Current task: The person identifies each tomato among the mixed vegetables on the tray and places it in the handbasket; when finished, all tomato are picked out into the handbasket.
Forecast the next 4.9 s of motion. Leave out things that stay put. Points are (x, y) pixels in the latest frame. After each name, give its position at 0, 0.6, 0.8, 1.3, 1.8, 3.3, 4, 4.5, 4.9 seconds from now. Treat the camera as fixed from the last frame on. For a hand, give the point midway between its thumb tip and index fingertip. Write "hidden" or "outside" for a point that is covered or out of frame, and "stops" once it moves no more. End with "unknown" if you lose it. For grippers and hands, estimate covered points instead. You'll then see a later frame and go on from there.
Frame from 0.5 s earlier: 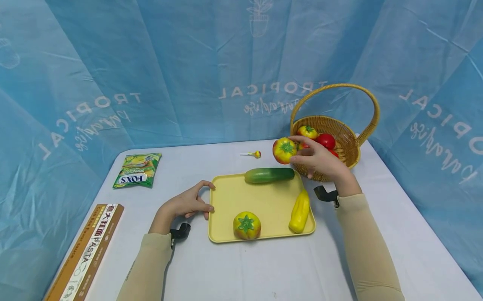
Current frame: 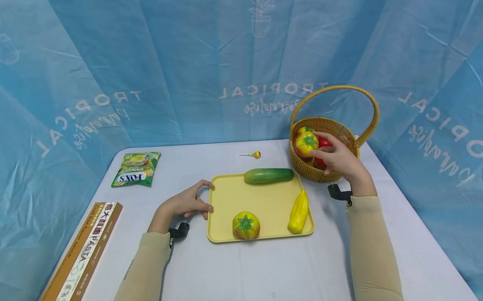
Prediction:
yellow-red tomato with green stem: (306, 145) (316, 148) (317, 149) (312, 157) (315, 160) stops
right hand: (306, 142) (314, 145) (316, 146) (315, 146) (316, 144) (246, 203) (242, 214) (241, 218) (242, 219)

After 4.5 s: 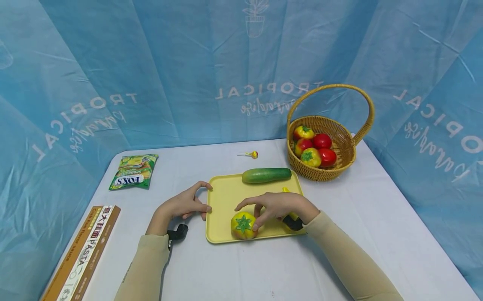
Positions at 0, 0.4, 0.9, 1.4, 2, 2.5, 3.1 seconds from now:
yellow tomato with green stem: (244, 226) (244, 226) (244, 216) (263, 178) (300, 144) (321, 138) (324, 140)
right hand: (239, 219) (240, 219) (241, 210) (261, 174) (299, 142) (320, 136) (323, 138)

